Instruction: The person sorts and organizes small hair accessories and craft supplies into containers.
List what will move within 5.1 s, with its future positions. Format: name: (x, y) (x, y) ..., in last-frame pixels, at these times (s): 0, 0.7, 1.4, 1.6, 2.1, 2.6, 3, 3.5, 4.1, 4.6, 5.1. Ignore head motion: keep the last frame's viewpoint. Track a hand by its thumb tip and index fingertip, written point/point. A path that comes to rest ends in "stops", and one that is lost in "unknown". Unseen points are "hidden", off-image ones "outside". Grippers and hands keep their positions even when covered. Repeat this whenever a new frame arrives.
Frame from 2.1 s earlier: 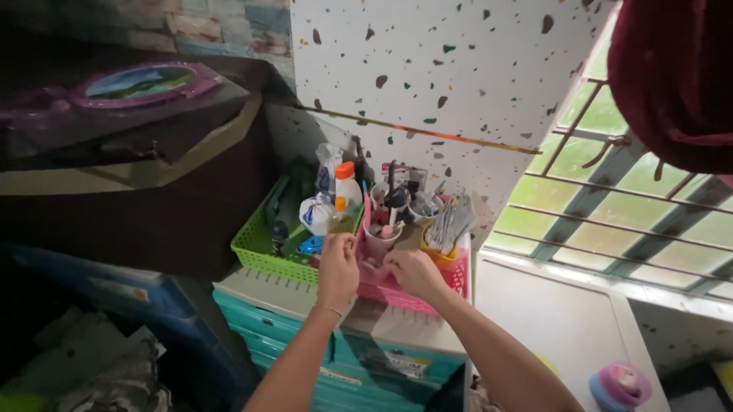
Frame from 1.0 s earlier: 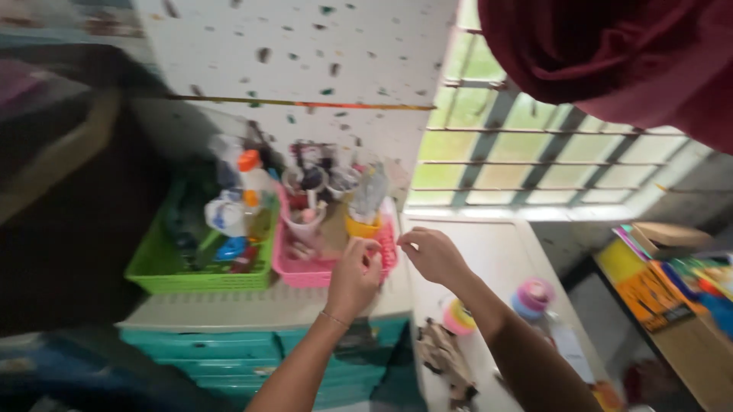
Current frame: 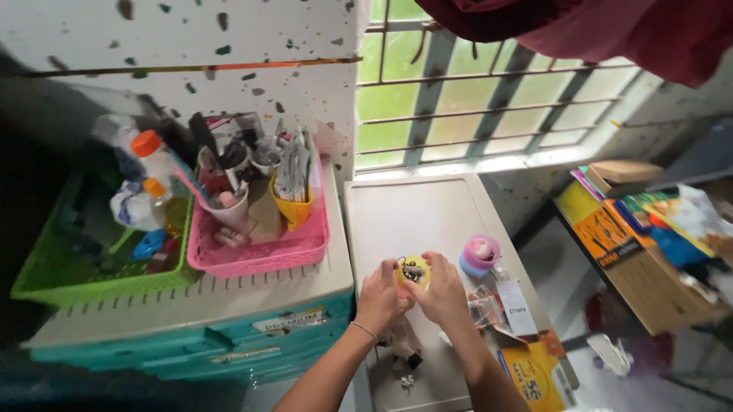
yellow and pink plastic cup: (412, 274) (420, 268) (419, 270) (423, 274) (409, 261) (411, 260) (432, 259) (409, 280) (402, 288) (415, 295) (412, 300)
crumpled brown and black cloth: (401, 342) (401, 342) (401, 342) (401, 342) (401, 342) (452, 284) (506, 216) (490, 224) stops
bunch of small black and white hair clips: (413, 271) (417, 270) (414, 270) (420, 273) (406, 259) (406, 258) (418, 255) (390, 276) (395, 285) (414, 290) (418, 308)
left hand: (409, 293)/(395, 265) (421, 288)/(401, 256) (420, 290)/(398, 254) (423, 297)/(411, 257) (417, 283)/(394, 246) (422, 277)/(395, 245) (439, 276)/(408, 246) (417, 293)/(380, 269) (409, 306)/(387, 274) (415, 312)/(407, 276) (403, 320)/(418, 289)
right hand: (408, 283)/(426, 255) (410, 280)/(431, 257) (414, 282)/(430, 255) (440, 273)/(451, 252) (398, 347)/(399, 312) (474, 289)/(466, 276) (518, 225)/(514, 208) (498, 221)/(502, 211) (452, 324)/(448, 319) (454, 316)/(455, 309) (429, 297)/(428, 290)

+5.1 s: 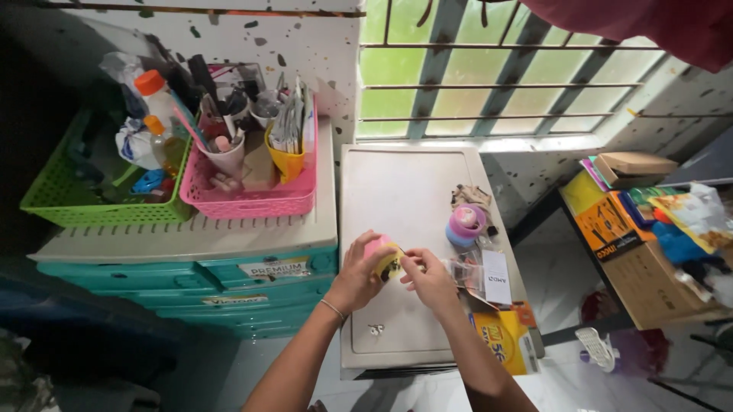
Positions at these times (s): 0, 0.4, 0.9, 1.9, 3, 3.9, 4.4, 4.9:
yellow and pink plastic cup: (384, 257) (384, 258) (393, 262) (376, 240) (397, 236) (410, 219) stops
purple and blue plastic cup: (465, 225) (465, 225) (465, 225) (465, 225) (465, 225) (459, 222) (445, 215) (376, 256)
bunch of small black and white hair clips: (392, 269) (394, 282) (399, 283) (389, 277) stops
round white and pink jar lid: (466, 217) (466, 217) (466, 217) (466, 217) (466, 217) (463, 215) (448, 210) (378, 252)
left hand: (376, 277)/(392, 249) (383, 282)/(382, 236) (391, 284)/(389, 241) (376, 260)/(363, 219) (376, 239)/(367, 219) (374, 235)/(372, 225) (380, 250)/(373, 222) (388, 270)/(370, 239)
right hand: (404, 259)/(404, 254) (402, 268)/(407, 260) (412, 286)/(413, 266) (414, 294)/(412, 271) (395, 248)/(414, 212) (455, 227)/(472, 196) (440, 227)/(458, 194) (374, 274)/(385, 237)

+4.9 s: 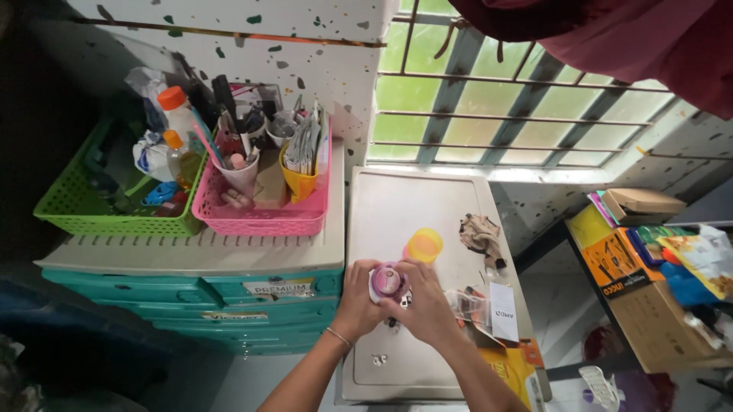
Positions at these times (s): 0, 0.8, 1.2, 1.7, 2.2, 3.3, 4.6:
purple and blue plastic cup: (386, 284) (382, 280) (385, 279) (386, 279) (384, 278) (383, 276) (392, 239)
small magenta jar: hidden hidden (452, 252) (442, 275) (433, 278) (439, 270) (432, 331)
round white and pink jar lid: (388, 280) (385, 279) (452, 250) (442, 274) (433, 276) (441, 269) (435, 327)
left hand: (397, 298)/(381, 265) (395, 297)/(378, 262) (394, 296)/(377, 262) (396, 296)/(379, 262) (394, 295)/(377, 261) (394, 293)/(375, 260) (405, 317)/(400, 282)
right hand: (384, 303)/(397, 266) (388, 290)/(392, 279) (465, 250)/(469, 245) (448, 269)/(454, 263) (440, 274)/(443, 266) (434, 276)/(443, 262) (427, 338)/(444, 322)

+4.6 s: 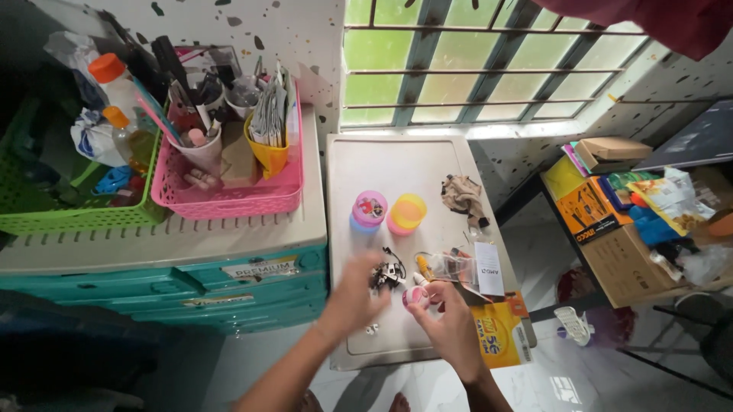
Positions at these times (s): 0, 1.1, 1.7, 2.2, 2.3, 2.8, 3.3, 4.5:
small magenta jar: (415, 300) (416, 307) (419, 294) (446, 282) (452, 281) (445, 279) (430, 279) (420, 291)
round white and pink jar lid: (417, 295) (425, 301) (441, 319) (440, 322) (440, 322) (440, 322) (440, 322) (429, 286)
left hand: (387, 289)/(379, 254) (422, 327)/(420, 288) (424, 317)/(421, 279) (456, 304)/(449, 267) (460, 303)/(453, 267) (455, 301)/(448, 264) (439, 301)/(432, 266) (432, 307)/(427, 271)
right hand: (409, 307)/(426, 290) (433, 316)/(436, 292) (440, 326)/(447, 306) (515, 246)/(516, 242) (511, 238)/(511, 234) (499, 234)/(498, 233) (450, 276)/(443, 268) (441, 303)/(435, 268)

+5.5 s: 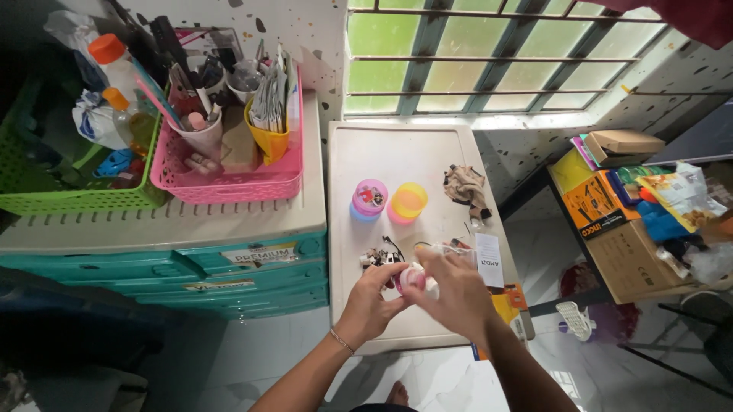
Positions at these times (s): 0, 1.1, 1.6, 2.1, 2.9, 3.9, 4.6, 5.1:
purple and blue plastic cup: (368, 200) (368, 200) (368, 200) (368, 200) (368, 200) (362, 205) (365, 232) (367, 231)
small magenta jar: (408, 282) (403, 277) (398, 279) (401, 303) stops
round white and pink jar lid: (413, 279) (407, 275) (402, 276) (401, 299) stops
left hand: (415, 300)/(408, 266) (409, 295)/(402, 267) (403, 298)/(395, 260) (351, 237)/(356, 225) (356, 237)/(362, 232) (360, 239)/(351, 223) (378, 247)/(356, 215) (380, 248)/(357, 216)
right hand: (411, 293)/(412, 253) (402, 288)/(412, 254) (400, 290)/(409, 258) (399, 309)/(401, 285) (413, 223)/(415, 213) (363, 218)/(363, 180) (366, 233)/(368, 216) (376, 221)/(380, 215)

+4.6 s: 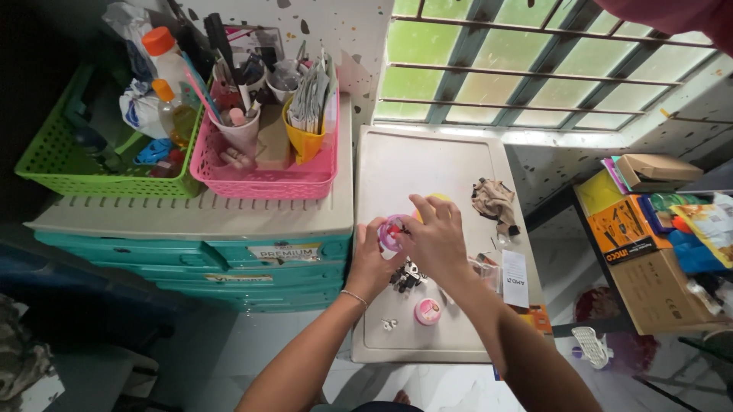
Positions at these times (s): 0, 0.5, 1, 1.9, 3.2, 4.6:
purple and blue plastic cup: (393, 236) (395, 235) (396, 235) (395, 230) hidden (408, 220)
small clear plastic bag: hidden (399, 230) (405, 220) (415, 212) (464, 208) (462, 215)
left hand: (407, 253)/(388, 218) (409, 254)/(388, 219) (408, 254)/(388, 220) (407, 247)/(381, 211) (458, 222)/(456, 219) (467, 214)/(464, 211)
right hand: (397, 238)/(401, 221) (407, 227)/(412, 220) (421, 201)/(423, 200) (443, 182)/(442, 181) (480, 198)/(477, 183) (503, 200)/(501, 190)

